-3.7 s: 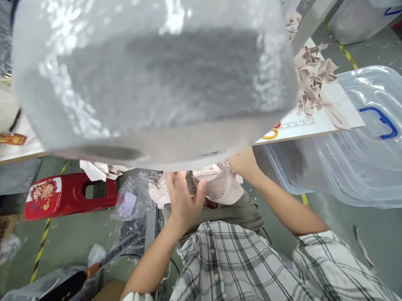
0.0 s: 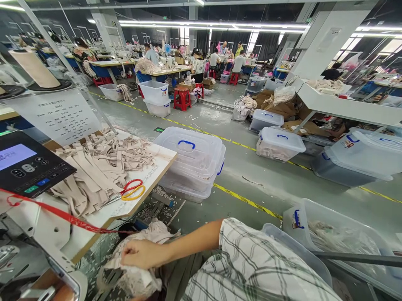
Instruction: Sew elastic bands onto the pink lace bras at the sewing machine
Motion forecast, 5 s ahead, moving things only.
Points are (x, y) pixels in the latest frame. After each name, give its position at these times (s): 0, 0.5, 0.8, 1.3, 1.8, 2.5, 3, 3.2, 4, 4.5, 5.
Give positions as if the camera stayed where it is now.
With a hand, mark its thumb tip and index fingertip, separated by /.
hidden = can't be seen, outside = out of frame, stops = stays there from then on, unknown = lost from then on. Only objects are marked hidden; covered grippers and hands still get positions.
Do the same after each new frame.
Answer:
pink lace bra: (135, 269) outside outside outside outside outside outside outside outside outside outside
right hand: (115, 273)/(122, 272) outside outside outside outside outside outside outside outside outside outside

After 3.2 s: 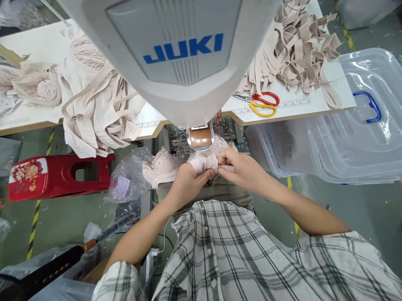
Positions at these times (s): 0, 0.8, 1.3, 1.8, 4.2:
pink lace bra: (207, 160) (208, 156) (185, 156) (188, 146) (188, 150)
left hand: (217, 170)/(217, 174) (216, 159)/(214, 164) (173, 192)/(164, 143) (197, 160)/(203, 144) (204, 153)/(198, 136)
right hand: (221, 169)/(220, 166) (219, 162)/(219, 168) (207, 149)/(209, 153) (209, 136)/(213, 143) unknown

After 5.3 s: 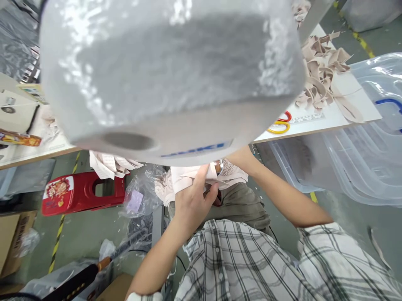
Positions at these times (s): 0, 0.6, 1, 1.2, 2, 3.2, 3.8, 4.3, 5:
pink lace bra: (200, 176) (234, 191) (228, 184) (222, 191) (216, 189) (224, 181) (212, 190) (213, 188) (204, 187)
red and yellow scissors: (279, 123) (279, 123) (279, 123) (279, 123) (279, 123) (265, 124) (255, 204) (233, 203) (222, 200)
left hand: (212, 183)/(201, 161) (247, 231)/(241, 200) (226, 195)/(221, 208) (222, 191)/(219, 199) (214, 188)/(217, 198) (215, 182)/(212, 193) (203, 184)/(205, 195) (204, 190)/(205, 197) (199, 185)/(199, 194)

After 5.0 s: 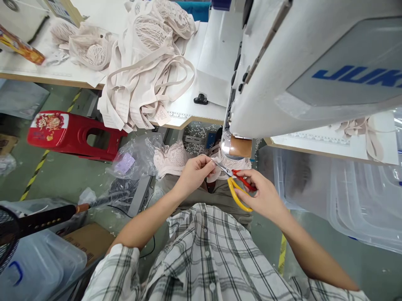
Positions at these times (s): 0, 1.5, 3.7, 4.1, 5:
pink lace bra: (223, 166) (232, 178) (226, 153) (226, 152) (243, 153)
red and yellow scissors: (237, 182) (312, 132) stops
left hand: (219, 161)/(214, 171) (222, 193)/(233, 168) (227, 165)/(232, 145) (225, 166)/(230, 144) (238, 171)/(226, 133)
right hand: (236, 189)/(234, 177) (253, 170)/(244, 173) (249, 119)/(245, 118) (267, 128)/(262, 128) (262, 152)/(263, 151)

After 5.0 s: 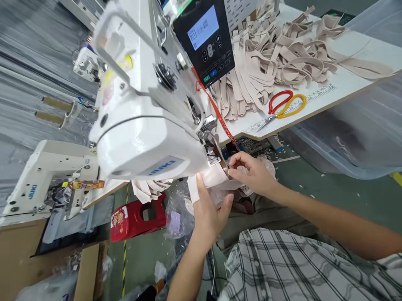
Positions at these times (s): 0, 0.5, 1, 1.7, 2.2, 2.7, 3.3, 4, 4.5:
pink lace bra: (217, 178) (244, 191) (279, 231) (270, 276) (299, 256) (252, 180) (238, 185) (241, 173) (241, 173)
pink lace bra: (202, 201) (202, 201) (202, 201) (202, 201) (202, 201) (202, 201) (207, 199) (278, 225) (267, 193)
left hand: (226, 193)/(197, 172) (283, 233)/(248, 195) (273, 244)/(280, 216) outside (254, 221)/(248, 210) (243, 193)/(242, 184) (191, 206)/(195, 207) (245, 196)/(247, 205) (254, 186)/(251, 196)
right hand: (227, 170)/(230, 167) (248, 187)/(246, 191) (279, 235)/(293, 243) outside/(281, 292) outside/(324, 296) (301, 169)/(305, 151) (242, 194)/(240, 177) (264, 242)/(289, 247) (248, 103)/(258, 101)

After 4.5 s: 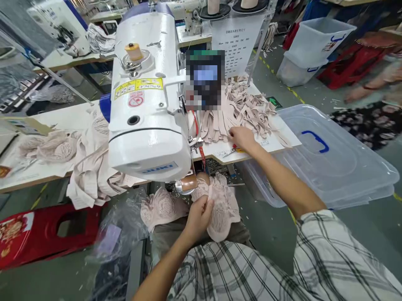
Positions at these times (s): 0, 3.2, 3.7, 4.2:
pink lace bra: (220, 209) (195, 209) (196, 207) (194, 199)
left hand: (214, 200)/(210, 209) (184, 185)/(191, 184) (183, 186)/(190, 184) (176, 192)/(182, 188)

